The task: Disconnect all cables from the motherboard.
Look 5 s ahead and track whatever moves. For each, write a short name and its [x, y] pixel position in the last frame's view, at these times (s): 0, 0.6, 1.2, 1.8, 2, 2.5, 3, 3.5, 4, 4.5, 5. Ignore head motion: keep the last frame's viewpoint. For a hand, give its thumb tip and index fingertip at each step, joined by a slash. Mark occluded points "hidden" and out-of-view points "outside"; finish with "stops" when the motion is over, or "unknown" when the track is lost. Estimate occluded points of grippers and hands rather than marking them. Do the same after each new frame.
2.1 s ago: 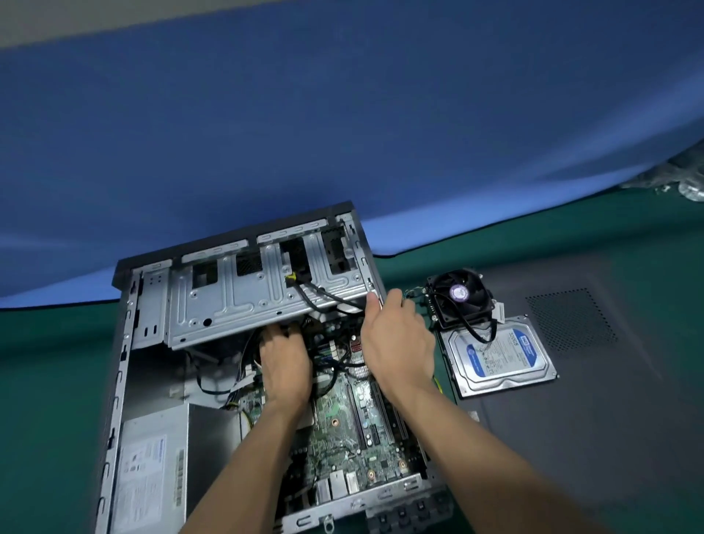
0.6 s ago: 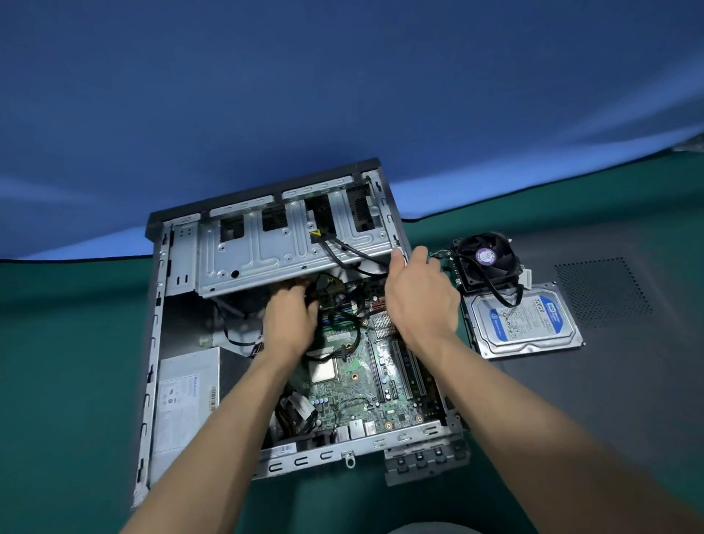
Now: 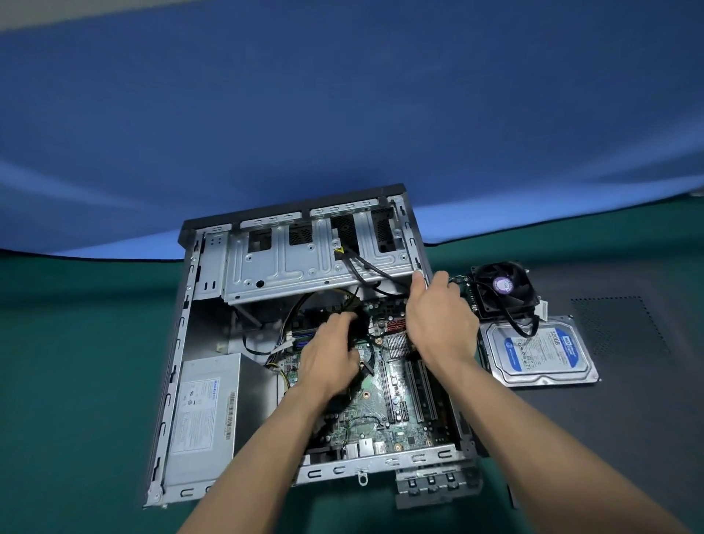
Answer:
black drive cable bundle: [363, 347] [352, 335] [453, 276] [551, 343] [557, 345] [502, 340] [505, 352] [522, 346] stops
left hand: [353, 347]/[353, 312] [333, 308]/[333, 299] [453, 247]/[449, 258] [536, 264]/[524, 290] [494, 299]/[487, 321] [486, 305]/[480, 320] [482, 292]/[484, 313] [371, 318]/[370, 325] [357, 308]/[345, 328] [355, 305]/[350, 330] [374, 300]/[364, 332]
right hand: [421, 271]/[434, 283] [423, 272]/[437, 275] [460, 260]/[447, 229] [598, 285]/[600, 293] [620, 294]/[616, 301] [555, 330]/[538, 332] [556, 307]/[554, 304] [421, 278]/[434, 283] [436, 269]/[433, 296] stops

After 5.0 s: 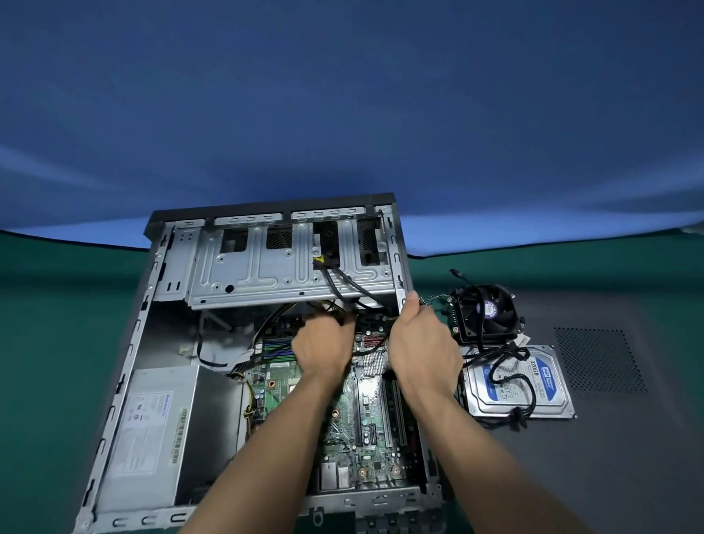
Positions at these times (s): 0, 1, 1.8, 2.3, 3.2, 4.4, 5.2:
multicolored power cable with white connector: [242, 367] [298, 346] [123, 305] [140, 340] [138, 296] stops
thin black cable with small plug: hidden hidden hidden [248, 366] [248, 366] [301, 345] [299, 343]
left hand: [353, 312]/[339, 346] [297, 345]/[287, 365] [134, 301]/[111, 352] [114, 301]/[134, 336] [208, 331]/[186, 365] [249, 361]/[238, 376] [247, 360]/[240, 374]
right hand: [418, 292]/[411, 315] [417, 292]/[411, 325] [298, 314]/[310, 300] [156, 364]/[167, 353] [210, 375]/[207, 381] [382, 332]/[383, 335] [366, 335]/[362, 327]

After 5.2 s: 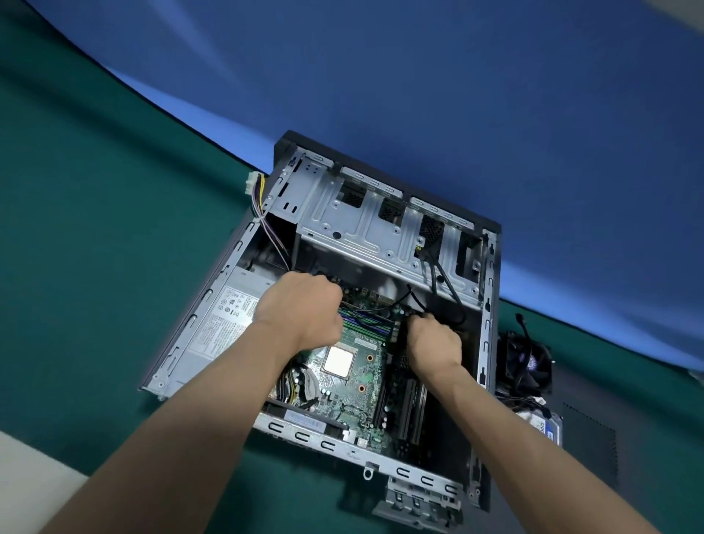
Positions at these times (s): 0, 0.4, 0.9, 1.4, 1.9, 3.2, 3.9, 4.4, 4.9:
thin black cable with small plug: [372, 314] [354, 344] [348, 336] [371, 315] [374, 217] [210, 155] [244, 178] stops
left hand: [328, 307]/[316, 316] [333, 305]/[324, 311] [325, 314]/[320, 314] [364, 310]/[343, 325] [322, 179]/[328, 197] [289, 259]/[282, 259] [327, 347]/[318, 350] [329, 337]/[314, 346] [324, 340]/[307, 346]
right hand: [419, 335]/[414, 326] [361, 342]/[377, 361] [354, 359]/[358, 367] [371, 331]/[378, 353] [400, 272]/[376, 289] [232, 174]/[256, 196] [351, 321]/[354, 335] [364, 417]/[365, 408] [366, 421]/[370, 425]

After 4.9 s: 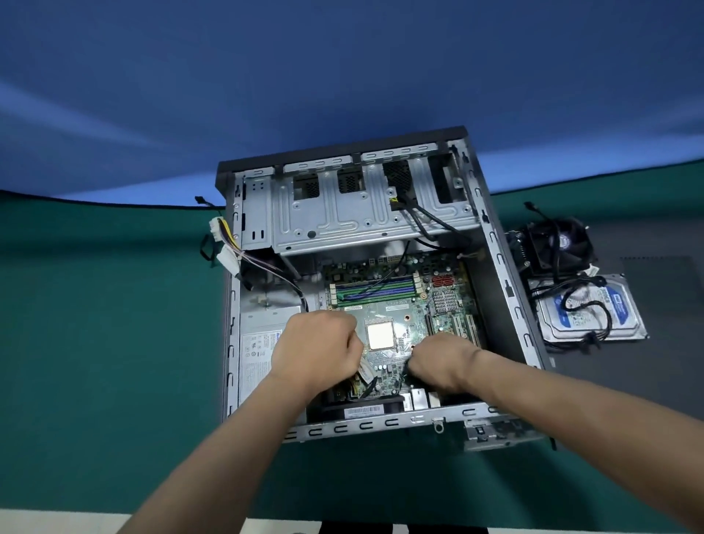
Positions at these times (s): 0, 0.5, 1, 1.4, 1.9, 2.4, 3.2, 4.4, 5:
yellow and black power cable: hidden [362, 372] [334, 331] [330, 334] [332, 334] [331, 334] [374, 343] [375, 340] [376, 336]
left hand: [350, 332]/[336, 346] [360, 330]/[348, 341] [365, 366]/[359, 370] [353, 380]/[342, 379] [356, 384]/[350, 395] [348, 387]/[341, 383] [364, 383]/[356, 386] [357, 379]/[360, 387] [372, 373]/[369, 379]
right hand: [429, 374]/[434, 376] [398, 348]/[382, 346] [414, 374]/[365, 354] [416, 380]/[383, 387] [402, 387]/[391, 392] [404, 387]/[391, 388] [398, 378]/[391, 386] [400, 370]/[391, 378] [399, 371]/[393, 377]

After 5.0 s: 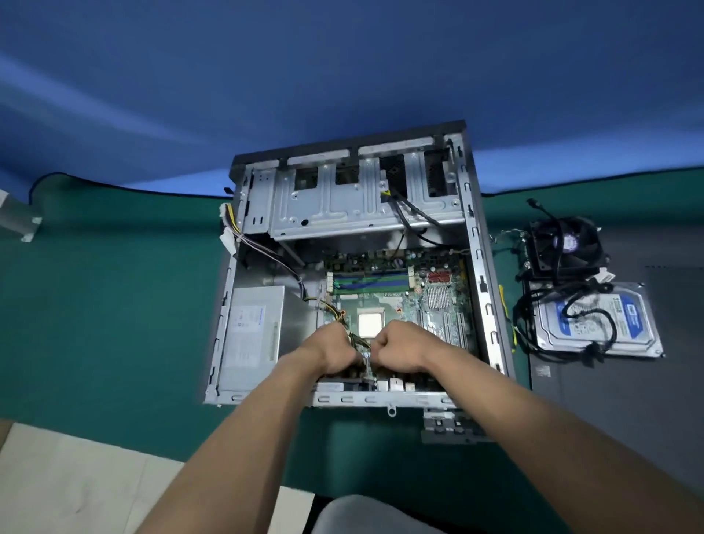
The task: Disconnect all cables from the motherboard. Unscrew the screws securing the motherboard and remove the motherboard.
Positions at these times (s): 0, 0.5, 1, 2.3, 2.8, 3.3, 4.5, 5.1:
yellow and black power cable: [339, 317] [316, 300] [348, 327] stops
green RAM stick: [371, 274] [371, 274] [371, 274] [371, 274] [371, 274] [376, 266] [539, 351] [510, 387]
left hand: [354, 359]/[346, 363] [366, 311]/[369, 315] [378, 308]/[380, 265] [357, 296]/[341, 266] [334, 272]/[341, 265] [346, 273]/[343, 286] [506, 292]/[509, 313] [489, 287]/[493, 307]
right hand: [378, 359]/[374, 365] [390, 325]/[385, 331] [409, 306]/[409, 261] [416, 307]/[420, 257] [397, 303]/[416, 262] [396, 270]/[379, 273] [513, 338]/[532, 360] [522, 325]/[524, 337]

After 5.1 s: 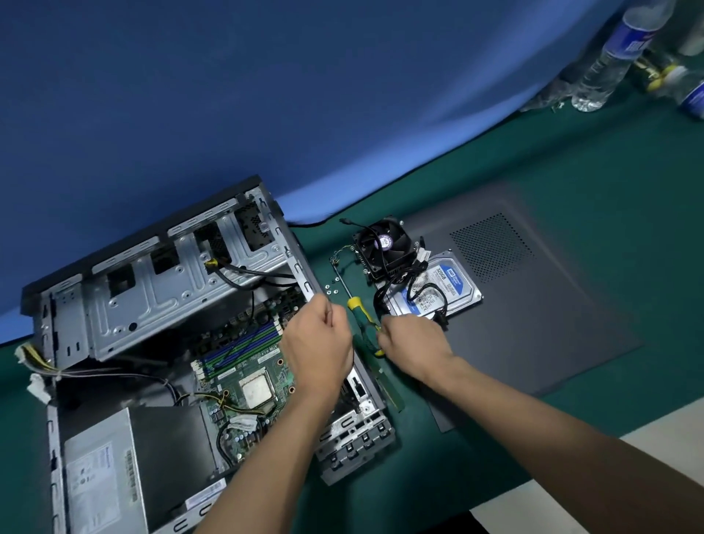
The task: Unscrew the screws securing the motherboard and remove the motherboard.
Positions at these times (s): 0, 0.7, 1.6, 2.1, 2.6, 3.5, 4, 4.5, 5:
green and yellow screwdriver: [364, 320] [365, 301] [284, 315] [272, 322] [278, 314] [274, 316] [267, 320] [270, 317] [251, 305]
left hand: [328, 310]/[328, 330] [339, 299]/[338, 314] [266, 330]/[279, 330] [257, 369]/[270, 344] [265, 366]/[274, 334] [262, 365]/[273, 335] [261, 365]/[273, 332] [260, 369]/[273, 332] [257, 371]/[272, 341]
right hand: [379, 324]/[387, 332] [367, 308]/[381, 325] [268, 298]/[296, 296] [265, 307]/[284, 306] [270, 302]/[288, 300] [260, 302]/[283, 296] [257, 305]/[279, 302] [254, 297]/[282, 290] [242, 290]/[253, 273]

